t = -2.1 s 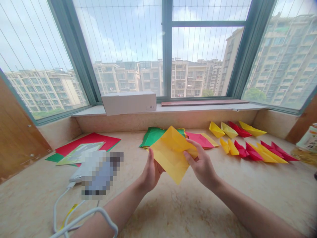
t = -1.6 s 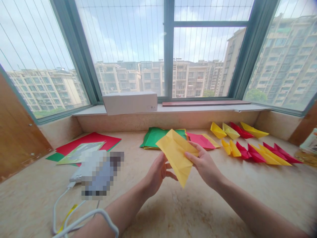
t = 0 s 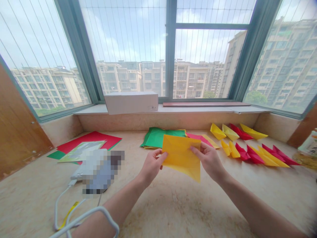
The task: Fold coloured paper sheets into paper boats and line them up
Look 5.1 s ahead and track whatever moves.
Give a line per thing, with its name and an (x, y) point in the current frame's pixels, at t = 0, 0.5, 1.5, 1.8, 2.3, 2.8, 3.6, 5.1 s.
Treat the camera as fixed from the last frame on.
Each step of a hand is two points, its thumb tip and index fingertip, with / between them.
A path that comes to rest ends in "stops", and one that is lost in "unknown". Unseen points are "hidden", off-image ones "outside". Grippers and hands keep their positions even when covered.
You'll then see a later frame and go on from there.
yellow paper sheet: (181, 155) (183, 158) (177, 144) (175, 146) (180, 152) (181, 161) (174, 155) (177, 155)
left hand: (169, 152)/(170, 157) (169, 153)/(170, 153) (171, 153)/(159, 138) (172, 153)/(169, 148) (173, 156)/(175, 156) (169, 152)/(173, 159) (166, 149)/(162, 151) (172, 153)/(169, 152)
right hand: (192, 148)/(189, 145) (192, 147)/(189, 146) (191, 153)/(189, 146) (191, 149)/(192, 134) (188, 151)/(185, 149) (187, 160)/(182, 154) (189, 157)/(183, 143) (190, 151)/(186, 150)

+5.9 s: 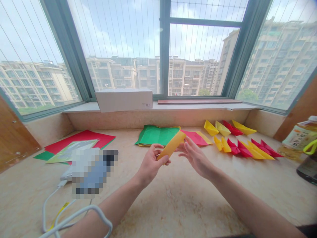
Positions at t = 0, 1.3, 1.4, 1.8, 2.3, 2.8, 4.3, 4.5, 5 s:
yellow paper sheet: (172, 145) (177, 158) (178, 160) (176, 163) (178, 159) (177, 161) (173, 167) (171, 171) (175, 174)
left hand: (172, 157)/(165, 151) (179, 169)/(175, 177) (180, 173)/(176, 181) (180, 176)/(174, 179) (177, 167)/(173, 170) (172, 171)/(174, 168) (171, 158)/(175, 157) (171, 157)/(173, 154) (172, 157)/(174, 160)
right hand: (184, 143)/(179, 137) (187, 151)/(179, 159) (182, 158)/(180, 167) (185, 153)/(186, 168) (176, 163)/(178, 175) (178, 153)/(179, 168) (176, 153)/(175, 154) (176, 154)/(175, 151) (175, 157)/(173, 157)

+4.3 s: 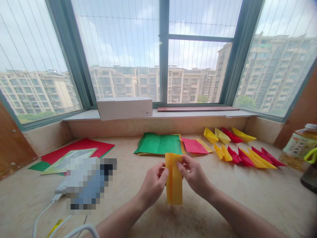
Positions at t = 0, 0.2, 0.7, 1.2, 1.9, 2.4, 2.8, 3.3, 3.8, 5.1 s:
yellow paper sheet: (174, 178) (172, 183) (176, 186) (174, 182) (178, 186) (175, 176) (173, 169) (173, 164) (173, 164) (175, 173)
left hand: (171, 168)/(176, 167) (172, 168)/(174, 164) (172, 168)/(175, 171) (171, 164)/(175, 167) (173, 167)/(173, 167) (170, 166)/(168, 166) (164, 159)/(163, 161) (165, 159)/(167, 163) (165, 159)/(168, 162) (169, 166)/(173, 172)
right hand: (177, 163)/(176, 164) (177, 164)/(176, 160) (176, 168)/(174, 168) (182, 167)/(175, 170) (174, 169)/(171, 174) (173, 179)/(172, 173) (177, 167)/(176, 162) (184, 154)/(180, 158) (183, 157)/(180, 159) (182, 160)/(181, 161)

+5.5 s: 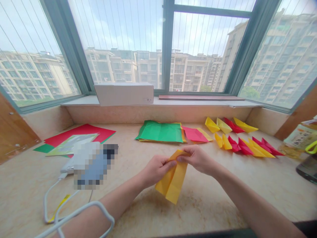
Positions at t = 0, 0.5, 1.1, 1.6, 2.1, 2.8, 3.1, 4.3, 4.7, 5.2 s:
yellow paper sheet: (173, 177) (172, 179) (171, 163) (169, 167) (172, 166) (170, 163) (172, 159) (172, 150) (173, 151) (173, 153)
left hand: (178, 163)/(176, 174) (175, 156)/(173, 169) (178, 158)/(179, 156) (173, 155)/(174, 157) (167, 148)/(176, 152) (171, 150)/(174, 149) (171, 151)/(173, 146) (172, 152)/(175, 149) (173, 153)/(176, 152) (173, 152)/(173, 150)
right hand: (176, 158)/(176, 161) (175, 159)/(175, 163) (176, 152)/(176, 145) (177, 160)/(167, 151) (176, 155)/(168, 149) (178, 151)/(173, 145) (181, 151)/(174, 150) (175, 155)/(174, 155) (179, 148)/(179, 139) (178, 148)/(177, 147)

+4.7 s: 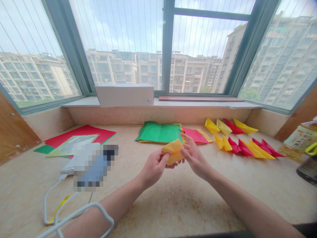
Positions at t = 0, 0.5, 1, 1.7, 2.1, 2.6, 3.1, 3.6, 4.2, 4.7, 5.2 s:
yellow paper sheet: (173, 151) (174, 154) (175, 155) (176, 155) (174, 153) (171, 157) (171, 154) (174, 160) (168, 159) (170, 158) (170, 161)
left hand: (173, 154)/(177, 153) (173, 153)/(173, 151) (168, 152)/(173, 151) (176, 159)/(172, 155) (174, 156)/(171, 150) (177, 161)/(173, 167) (174, 154)/(169, 163) (174, 158)/(170, 174) (173, 158)/(169, 173) (172, 157)/(169, 173) (171, 156)/(166, 173)
right hand: (180, 149)/(179, 140) (178, 149)/(177, 148) (182, 147)/(179, 150) (179, 147)/(176, 149) (182, 143)/(176, 153) (177, 149)/(172, 150) (178, 150)/(179, 166) (180, 152)/(180, 170) (172, 158)/(177, 172) (173, 157)/(179, 171) (173, 161)/(178, 177)

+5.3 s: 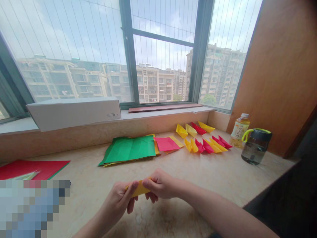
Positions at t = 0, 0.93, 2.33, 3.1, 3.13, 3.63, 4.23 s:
yellow paper sheet: (139, 188) (139, 182) (138, 178) (139, 176) (139, 177) (139, 180) (133, 175)
left hand: (139, 181)/(136, 204) (141, 183)/(136, 212) (138, 180)/(141, 195) (137, 177)/(142, 175) (136, 177)/(142, 177) (137, 175)/(139, 166) (127, 167)/(132, 168)
right hand: (140, 184)/(150, 202) (141, 183)/(150, 197) (145, 174)/(151, 194) (144, 172)/(142, 164) (144, 172)/(142, 165) (143, 172)/(144, 171) (142, 176)/(140, 171)

